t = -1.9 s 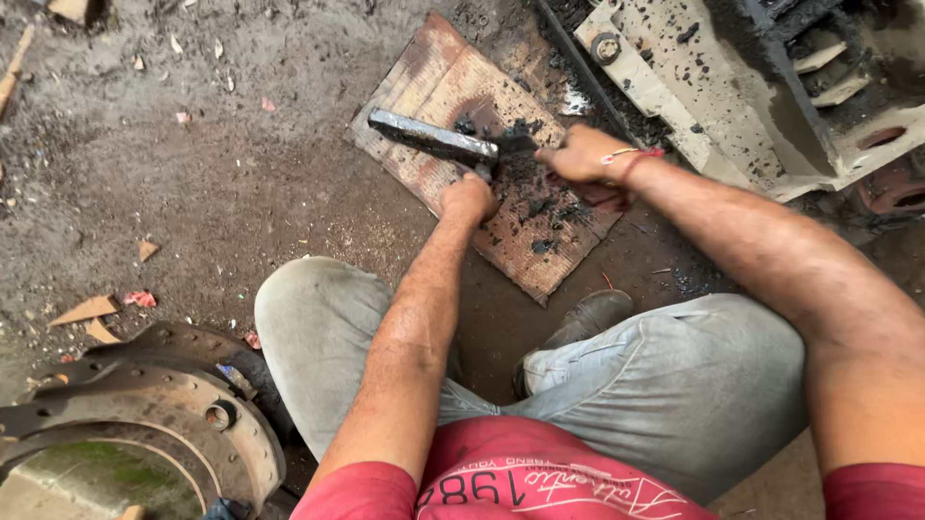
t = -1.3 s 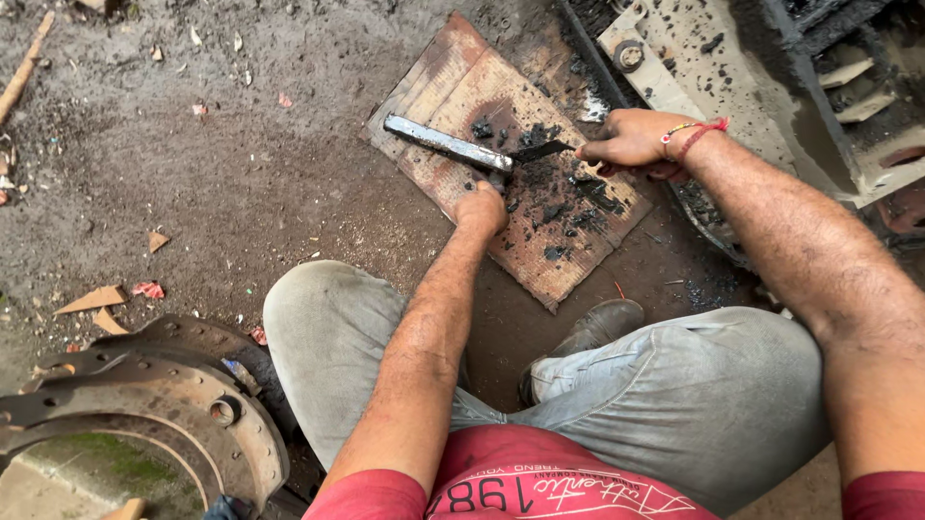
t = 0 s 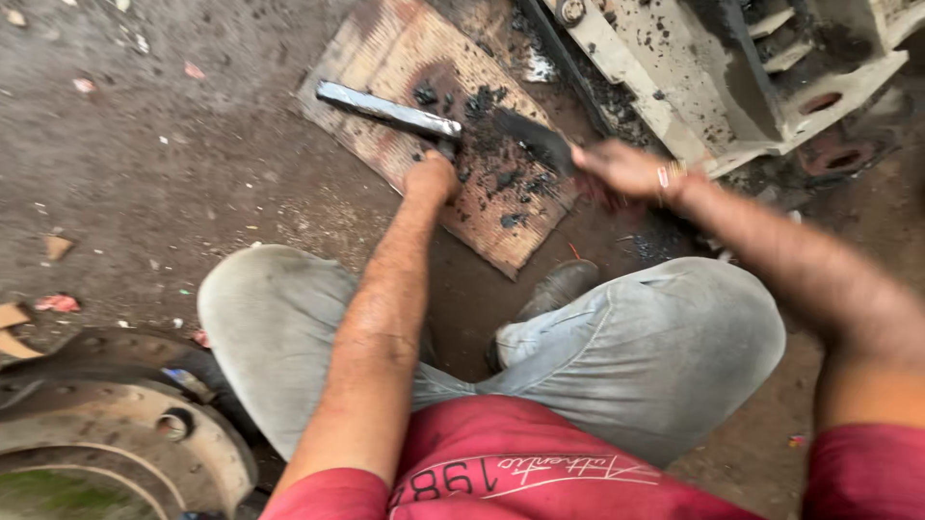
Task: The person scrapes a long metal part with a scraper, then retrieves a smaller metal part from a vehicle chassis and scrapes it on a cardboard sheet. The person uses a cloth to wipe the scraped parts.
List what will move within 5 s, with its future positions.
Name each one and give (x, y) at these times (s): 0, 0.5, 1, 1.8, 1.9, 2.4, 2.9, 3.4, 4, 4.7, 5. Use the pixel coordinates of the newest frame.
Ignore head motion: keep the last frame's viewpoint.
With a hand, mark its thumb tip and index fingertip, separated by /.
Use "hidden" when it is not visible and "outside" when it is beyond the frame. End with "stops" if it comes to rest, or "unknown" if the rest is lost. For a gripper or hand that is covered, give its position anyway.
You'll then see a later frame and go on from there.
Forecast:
flat metal scraper: (541, 140) (520, 242) (546, 239) (569, 199) (558, 184) (509, 113) (510, 117) (508, 116) (506, 123) (508, 135) (510, 129)
dark red cloth: (604, 192) (578, 278) (594, 269) (607, 189) (609, 176) (620, 102) (626, 107) (626, 100) (609, 103) (609, 136) (620, 134)
right hand: (575, 153)/(583, 188) (545, 245)/(550, 265) (575, 246)/(588, 268) (587, 227)/(598, 215) (578, 215)/(590, 198) (523, 135)/(531, 106) (529, 138)/(529, 101) (528, 138)/(529, 99) (521, 143)/(524, 110) (517, 155)/(530, 132) (524, 151)/(539, 133)

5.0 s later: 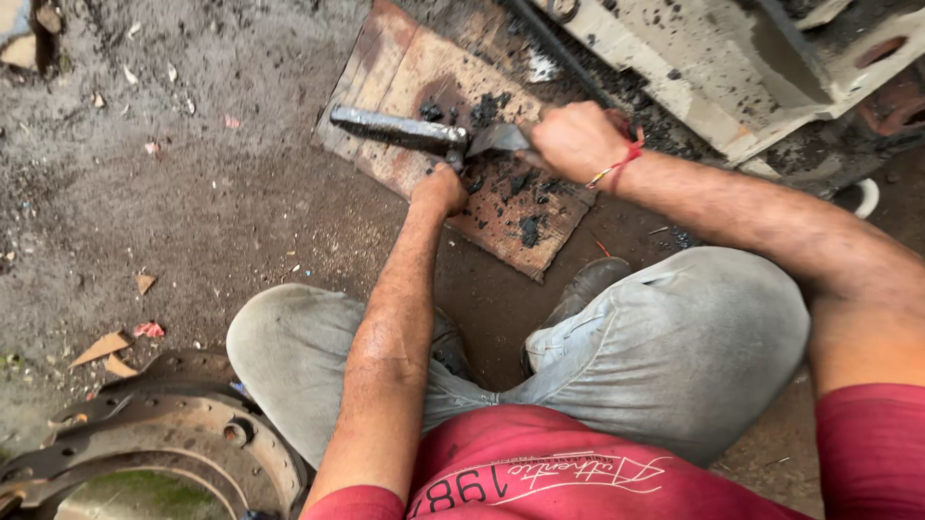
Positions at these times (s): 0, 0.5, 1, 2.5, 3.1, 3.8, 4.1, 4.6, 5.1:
long greasy metal bar with pin: (400, 130) (394, 132) (392, 126) (373, 165) (393, 139) (423, 148) (397, 141) (399, 145) (411, 145)
flat metal scraper: (504, 137) (500, 143) (495, 148) (482, 179) (504, 172) (510, 173) stops
dark red cloth: (622, 124) (602, 123) (601, 124) (578, 156) (606, 167) (614, 170) stops
left hand: (453, 189)/(437, 173) (452, 186)/(432, 167) (454, 150)/(430, 157) (448, 151)/(445, 151) (457, 169)/(442, 135) (427, 151)/(408, 107) (463, 154)/(452, 159) (470, 151)/(441, 145) (475, 182)/(461, 162)
right hand: (521, 157)/(536, 135) (527, 152)/(516, 128) (530, 158)/(514, 133) (508, 183)/(509, 173) (527, 175)/(539, 171) (533, 176)/(544, 172) (532, 174)/(544, 172) (533, 175)/(551, 180) (534, 177)/(544, 174)

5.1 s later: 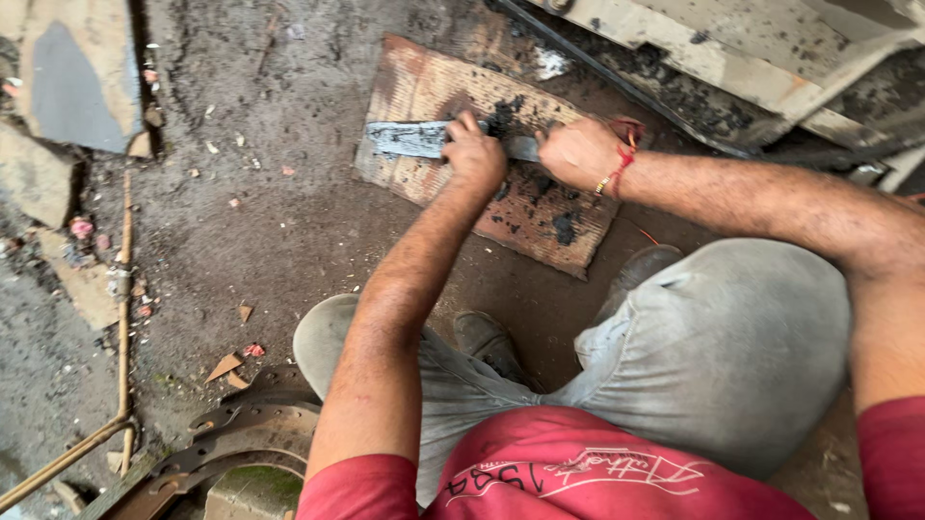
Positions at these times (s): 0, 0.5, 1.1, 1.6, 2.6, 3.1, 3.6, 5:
flat metal scraper: (523, 149) (526, 151) (519, 148) (562, 148) (495, 141) (491, 131) (487, 118) (485, 138)
dark red cloth: (627, 130) (629, 134) (622, 131) (613, 154) (590, 216) (586, 201) (594, 193) (570, 166)
left hand: (490, 164)/(475, 146) (474, 166)/(468, 149) (481, 150)/(460, 156) (390, 163)/(385, 163) (416, 145)/(409, 150) (414, 144)/(409, 140) (421, 149)/(411, 153) (377, 164)/(379, 149)
right hand: (543, 149)/(555, 144) (546, 153)/(561, 150) (542, 148)/(554, 141) (565, 174)/(576, 159) (519, 164)/(549, 175) (515, 147)/(541, 163) (520, 141)/(550, 152) (514, 143)/(523, 158)

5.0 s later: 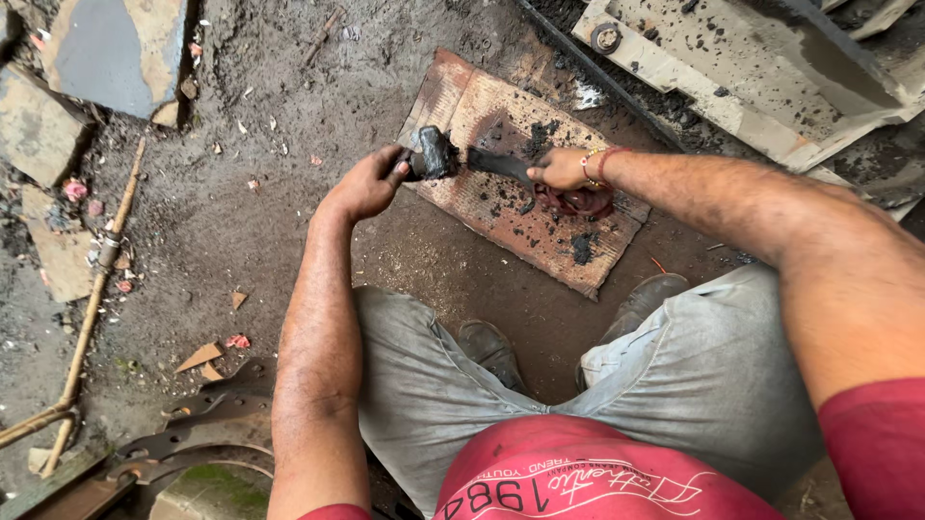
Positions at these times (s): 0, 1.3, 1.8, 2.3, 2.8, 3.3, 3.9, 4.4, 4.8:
long greasy metal bar with pin: (435, 155) (439, 158) (439, 159) (428, 149) (434, 152) (427, 153) (420, 139) (432, 138) (447, 134)
flat metal scraper: (504, 165) (476, 157) (460, 154) (539, 179) (560, 181) (564, 197) (553, 178) (499, 128) (499, 137)
dark red cloth: (581, 202) (533, 206) (508, 199) (614, 201) (620, 205) (622, 219) (625, 236) (645, 181) (676, 98)
left hand: (405, 170)/(407, 156) (413, 174)/(411, 162) (412, 176)/(408, 163) (403, 166)/(402, 151) (410, 165)/(412, 154) (403, 171)/(402, 163) (396, 151)/(404, 156) (422, 158)/(421, 169) (436, 152)/(432, 161)
right hand: (532, 174)/(537, 188) (511, 181)/(518, 186) (490, 177)/(497, 175) (563, 179)/(580, 171) (603, 199)/(614, 191) (611, 231)/(614, 224) (579, 205)/(579, 188) (561, 162)/(545, 131) (528, 146)/(540, 114)

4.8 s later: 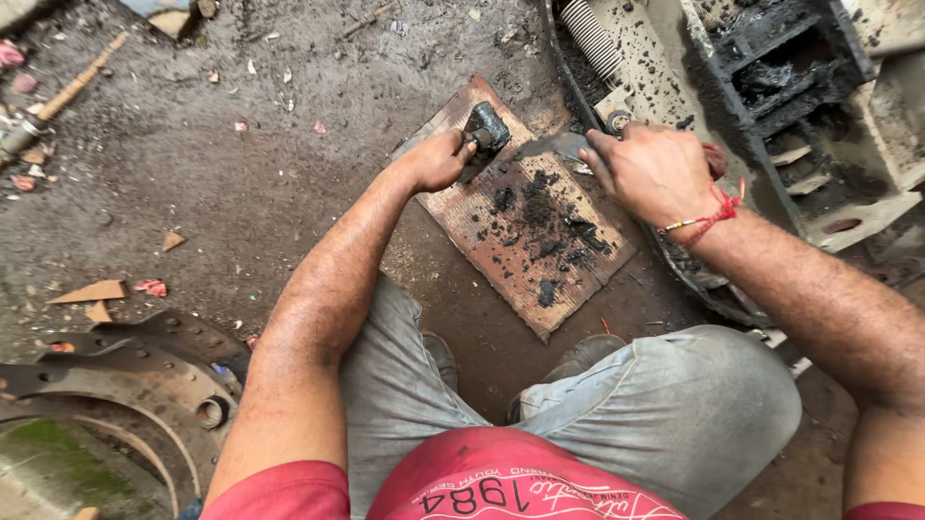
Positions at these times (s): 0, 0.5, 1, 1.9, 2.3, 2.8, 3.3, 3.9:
long greasy metal bar with pin: (486, 134) (490, 131) (490, 132) (449, 129) (401, 140) (403, 134) (410, 135) (415, 131)
flat metal scraper: (556, 144) (558, 125) (543, 168) (511, 181) (538, 158) (480, 140) (471, 144) (453, 128)
dark red cloth: (713, 160) (712, 155) (660, 185) (619, 186) (657, 173) (601, 167) (573, 170) (561, 158)
left hand: (472, 146)/(460, 155) (479, 144)/(471, 157) (475, 143)/(461, 147) (428, 124)/(415, 130) (351, 144)/(350, 150) (358, 137)/(345, 125) (364, 141)/(351, 127) (373, 131)/(360, 117)
right hand: (582, 159)/(595, 139) (572, 152)/(606, 142) (547, 182)/(582, 183) (551, 189)/(557, 189) (557, 174)/(577, 173) (501, 167)/(509, 142) (508, 168)/(499, 137) (492, 151)/(477, 118)

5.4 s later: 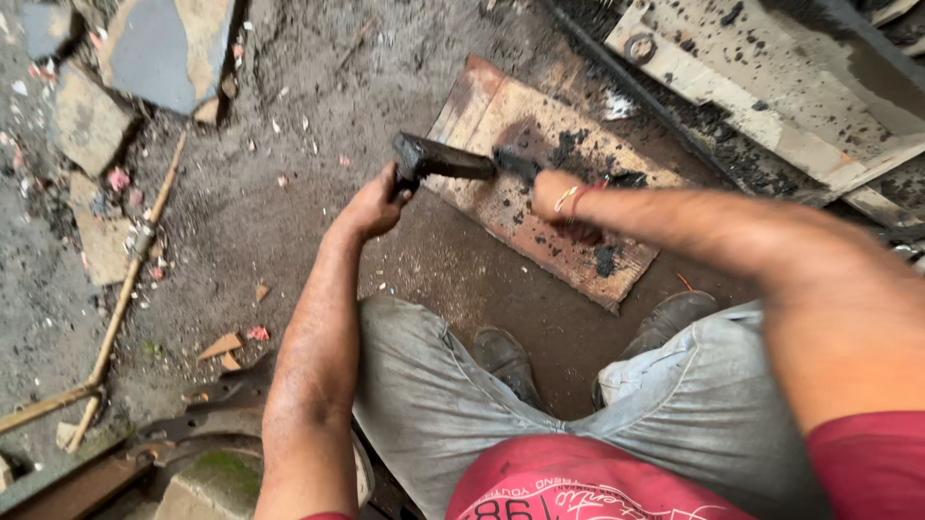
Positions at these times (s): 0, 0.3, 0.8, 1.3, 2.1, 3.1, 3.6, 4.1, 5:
long greasy metal bar with pin: (441, 159) (423, 154) (421, 167) (405, 164) (417, 156) (420, 144) (422, 145) (422, 149) (438, 150)
flat metal scraper: (519, 165) (503, 132) (489, 143) (435, 159) (474, 141) (462, 141) (462, 139) (498, 159) (581, 227)
dark red cloth: (581, 231) (588, 198) (604, 124) (549, 134) (592, 135) (566, 98) (572, 98) hidden hidden
left hand: (409, 192)/(398, 162) (397, 181)/(393, 185) (386, 200)/(383, 196) (384, 198)/(376, 190) (382, 186)/(375, 183) (405, 156)/(391, 164) (411, 146)/(412, 162) (408, 146)/(408, 158) (428, 169)/(420, 157)
right hand: (542, 201)/(551, 204) (534, 159)/(552, 162) (513, 161)/(527, 139) (468, 171)/(464, 143) (502, 154)/(503, 133) (501, 134)/(476, 126) (507, 141)/(498, 125) (526, 166)/(552, 169) (606, 257)/(617, 228)

